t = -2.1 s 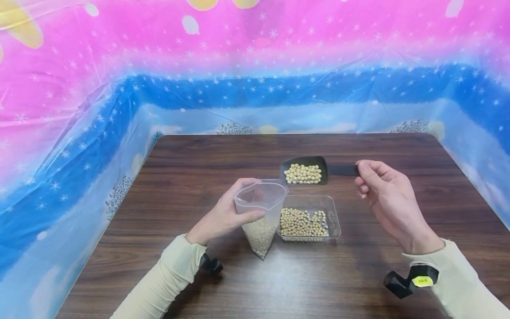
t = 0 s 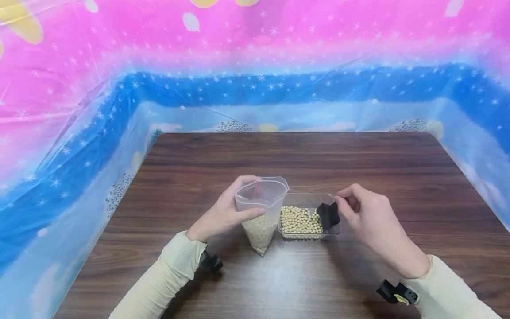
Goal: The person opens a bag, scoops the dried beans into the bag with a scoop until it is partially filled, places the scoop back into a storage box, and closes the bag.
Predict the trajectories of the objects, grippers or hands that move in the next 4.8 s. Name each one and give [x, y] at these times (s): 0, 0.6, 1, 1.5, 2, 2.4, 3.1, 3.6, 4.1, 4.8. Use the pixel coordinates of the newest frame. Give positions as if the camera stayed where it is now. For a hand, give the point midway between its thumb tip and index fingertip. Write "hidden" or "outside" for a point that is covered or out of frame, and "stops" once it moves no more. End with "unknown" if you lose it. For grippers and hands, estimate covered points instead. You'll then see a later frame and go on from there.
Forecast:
black plastic scoop: [329, 213] [313, 220] [311, 220] [318, 209] [329, 175] [306, 167] [295, 179] [327, 200] [323, 203] [307, 211]
right hand: [330, 197] [328, 208] [329, 208] [339, 203] [356, 173] [338, 161] [326, 166] [329, 184] [335, 184] [326, 198]

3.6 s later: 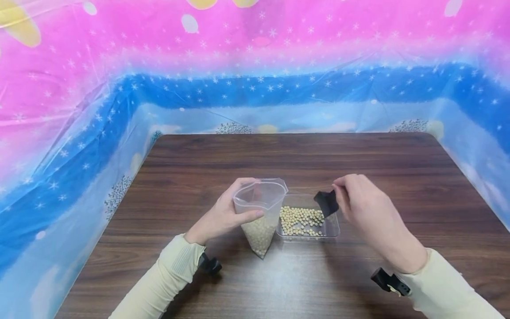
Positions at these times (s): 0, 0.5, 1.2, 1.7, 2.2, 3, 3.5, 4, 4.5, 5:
clear plastic zip bag: [260, 217] [259, 216] [260, 216] [260, 216] [259, 217] [259, 217] [260, 217] [261, 220] [247, 219] [244, 206]
black plastic scoop: [327, 201] [323, 204] [307, 213] [318, 195] [316, 164] [292, 177] [320, 199] [310, 214] [292, 223] [292, 223]
left hand: [256, 197] [256, 196] [256, 196] [256, 197] [256, 196] [256, 197] [246, 175] [259, 186] [235, 180] [214, 190]
right hand: [329, 184] [335, 185] [326, 199] [339, 188] [348, 159] [325, 167] [335, 183] [328, 201] [248, 217] [261, 190]

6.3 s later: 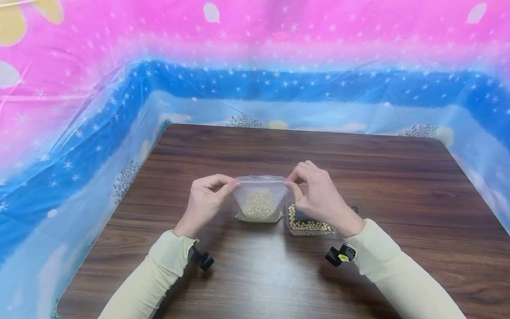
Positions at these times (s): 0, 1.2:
left hand: [236, 183] [249, 183]
right hand: [281, 184] [257, 184]

